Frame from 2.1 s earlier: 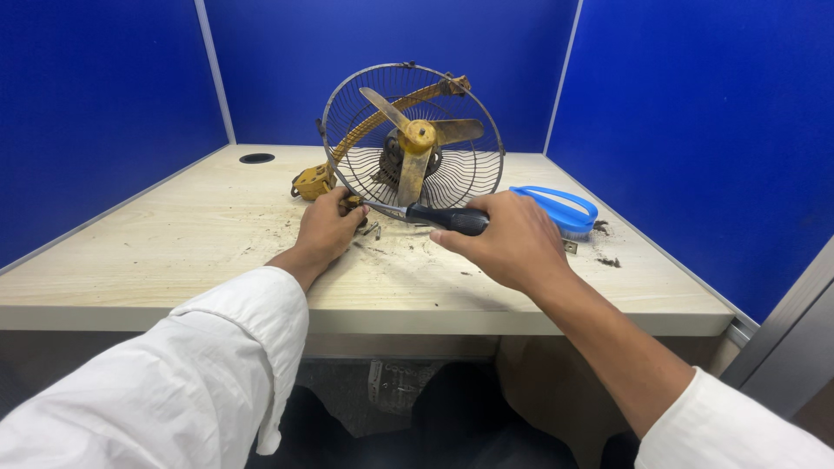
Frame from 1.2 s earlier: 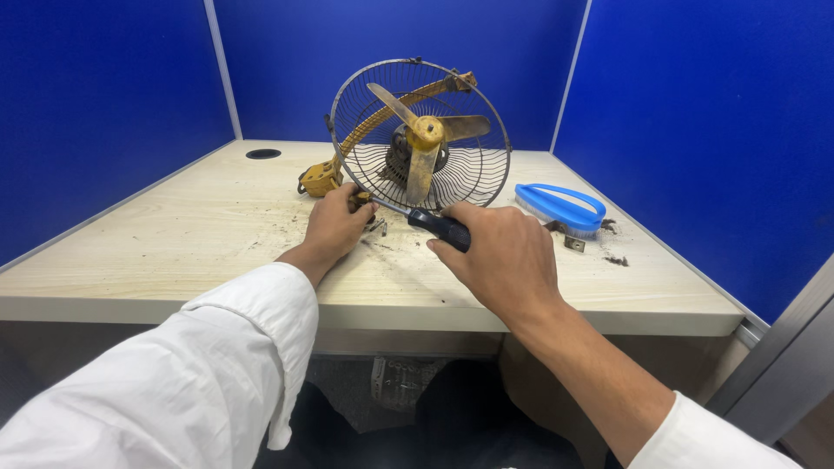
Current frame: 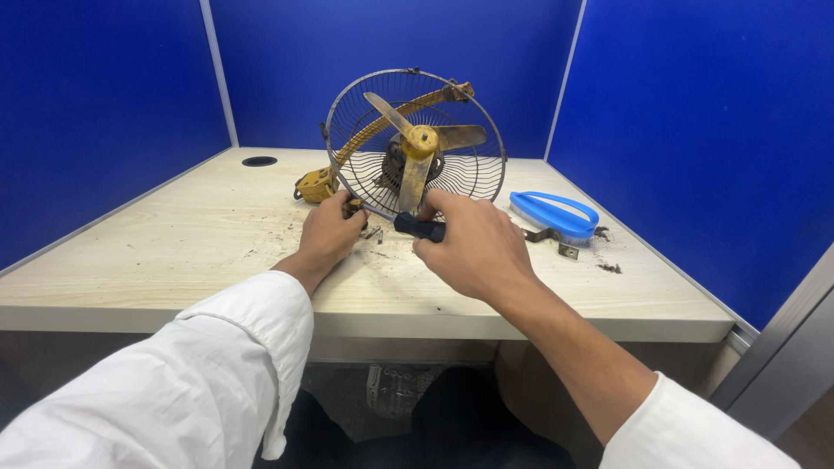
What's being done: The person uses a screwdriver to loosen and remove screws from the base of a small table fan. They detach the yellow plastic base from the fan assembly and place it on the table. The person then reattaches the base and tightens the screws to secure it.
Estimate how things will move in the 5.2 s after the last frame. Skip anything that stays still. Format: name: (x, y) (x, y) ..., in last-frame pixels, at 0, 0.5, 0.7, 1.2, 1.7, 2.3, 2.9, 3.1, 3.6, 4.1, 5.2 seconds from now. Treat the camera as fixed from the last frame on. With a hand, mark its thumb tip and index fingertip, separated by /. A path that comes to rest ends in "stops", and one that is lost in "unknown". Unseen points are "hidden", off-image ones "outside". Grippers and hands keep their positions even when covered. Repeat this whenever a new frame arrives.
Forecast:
black-handled screwdriver: (410, 225) (424, 241) (433, 253) (431, 248) (434, 249) (437, 243) (439, 232) (437, 228) (439, 226) stops
right hand: (423, 245)/(424, 220) (440, 263)/(443, 242) (449, 276)/(452, 252) (447, 270)/(451, 247) (449, 271)/(452, 249) (458, 257)/(457, 248) (464, 250)/(468, 229) (460, 225)/(480, 224) (472, 234)/(500, 248) (477, 230)/(498, 231) (466, 235)/(502, 205)

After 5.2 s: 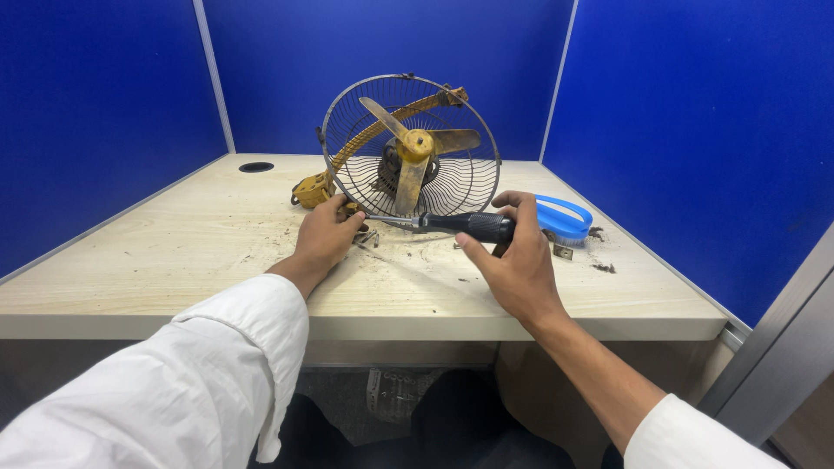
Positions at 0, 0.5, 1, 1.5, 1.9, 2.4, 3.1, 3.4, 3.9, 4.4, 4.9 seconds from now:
black-handled screwdriver: (434, 223) (432, 224) (437, 224) (433, 229) (433, 226) (431, 231) (429, 234) (426, 240) (420, 246) (421, 226) (422, 237)
right hand: (461, 236)/(496, 206) (462, 232)/(490, 213) (469, 227)/(496, 214) (468, 233)/(493, 252) (467, 238)/(491, 233) (462, 242)/(486, 248) (461, 241)/(492, 264) (440, 259)/(463, 246) (441, 282)/(449, 248) (441, 228)/(455, 239) (432, 239)/(450, 250)

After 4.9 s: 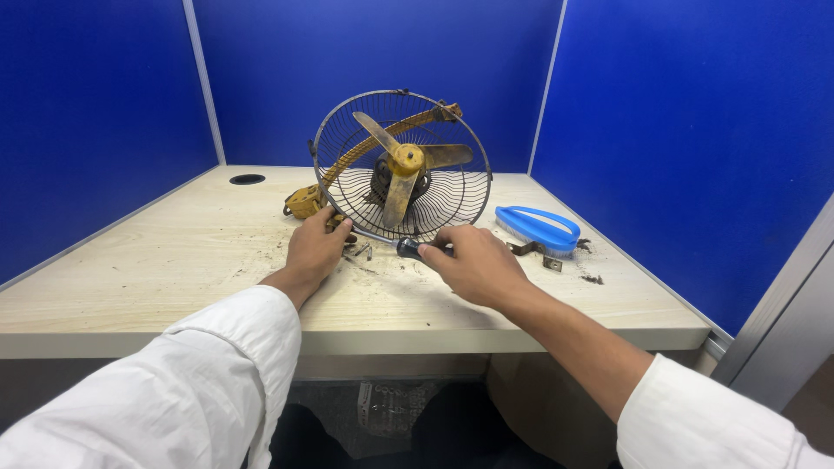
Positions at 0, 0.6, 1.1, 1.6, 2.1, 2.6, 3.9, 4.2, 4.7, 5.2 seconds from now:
black-handled screwdriver: (412, 249) (413, 250) (418, 242) (423, 249) (419, 246) (419, 251) (424, 252) (427, 256) (428, 256) (424, 248)
right hand: (421, 250)/(439, 261) (419, 267)/(429, 256) (442, 258)/(445, 246) (437, 252)/(438, 260) (431, 261)/(431, 244) (435, 277)/(431, 251) (443, 272)/(448, 258) (435, 271)/(449, 258) (437, 272)/(451, 259) (432, 260)/(446, 249)

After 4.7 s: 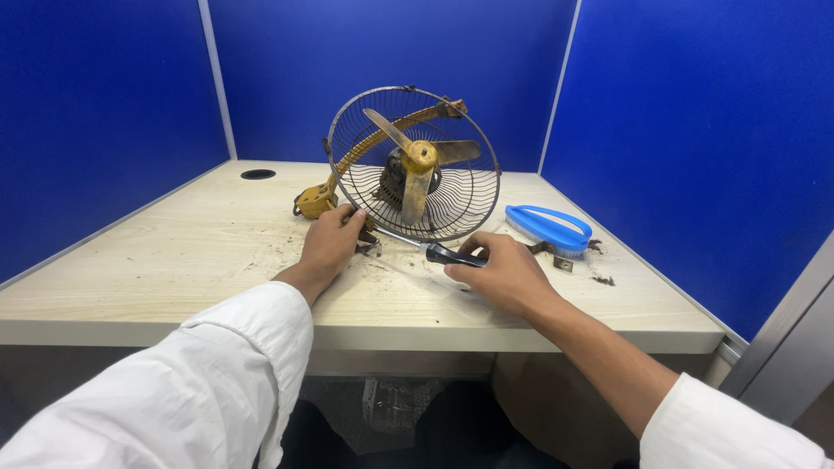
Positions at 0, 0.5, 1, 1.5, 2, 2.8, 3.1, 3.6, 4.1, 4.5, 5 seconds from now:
left hand: (362, 211)/(361, 217) (363, 213)/(358, 217) (361, 214)/(361, 220) (350, 213)/(359, 220) (346, 221)/(357, 216) stops
right hand: (448, 271)/(462, 257) (443, 258)/(457, 248) (455, 250)/(459, 263) (447, 256)/(463, 252) (443, 246)/(459, 259) (443, 256)/(451, 250) (441, 251)/(454, 268) (463, 265)/(467, 257) (455, 258)/(455, 243) (461, 268)/(456, 245) (455, 264)/(460, 245)

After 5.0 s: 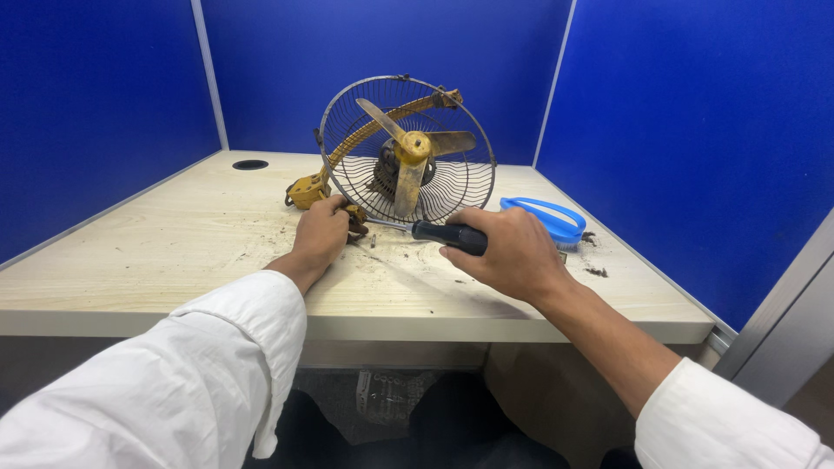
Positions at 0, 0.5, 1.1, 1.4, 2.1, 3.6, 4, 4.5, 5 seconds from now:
black-handled screwdriver: (426, 232) (428, 226) (424, 225) (425, 228) (426, 236) (481, 225) (524, 211) (516, 217) (534, 222)
left hand: (341, 212)/(349, 202) (342, 211)/(350, 202) (340, 209)/(349, 202) (341, 210)/(349, 203) (339, 210)/(348, 204) (351, 214)/(351, 202) (371, 207)/(355, 215) (368, 208)/(348, 214) (348, 202)/(335, 208)
right hand: (449, 255)/(454, 236) (445, 237)/(451, 236) (446, 238)/(454, 232) (444, 236)/(453, 236) (446, 236)/(451, 255) (531, 223)/(528, 241) (541, 220)/(549, 227) (530, 224)/(543, 227) (556, 225)/(563, 229)

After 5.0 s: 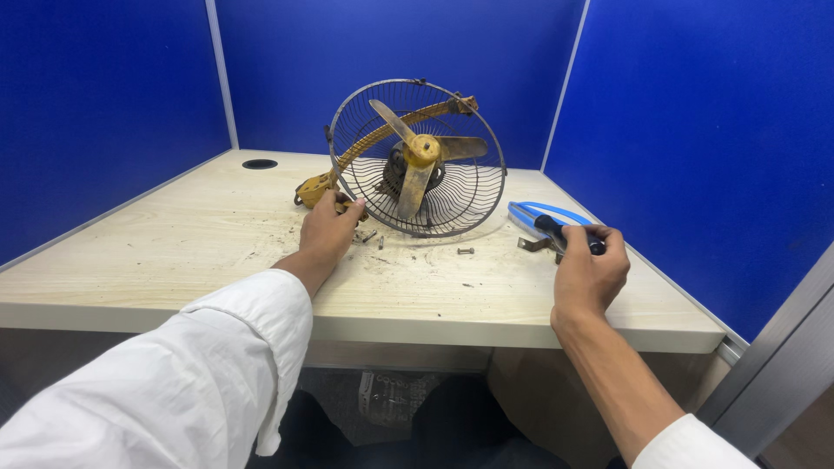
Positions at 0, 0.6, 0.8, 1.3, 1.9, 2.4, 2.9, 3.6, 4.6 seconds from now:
black-handled screwdriver: (546, 225) (503, 239) (503, 240) (504, 238) (513, 247) stops
left hand: (361, 201)/(348, 207) (363, 200)/(349, 205) (362, 200)/(350, 205) (342, 209)/(344, 196) (373, 220)/(362, 197) (381, 217)/(369, 189) (380, 203)/(350, 179) (348, 201)/(312, 189) (387, 236)/(362, 199)
right hand: (569, 228)/(575, 233) (510, 260)/(522, 244) (511, 261)/(523, 244) (501, 254)/(517, 233) (421, 242)/(432, 217) (427, 235)/(441, 225) (439, 207)/(447, 200) (453, 211)/(484, 170) (455, 215)/(502, 172)

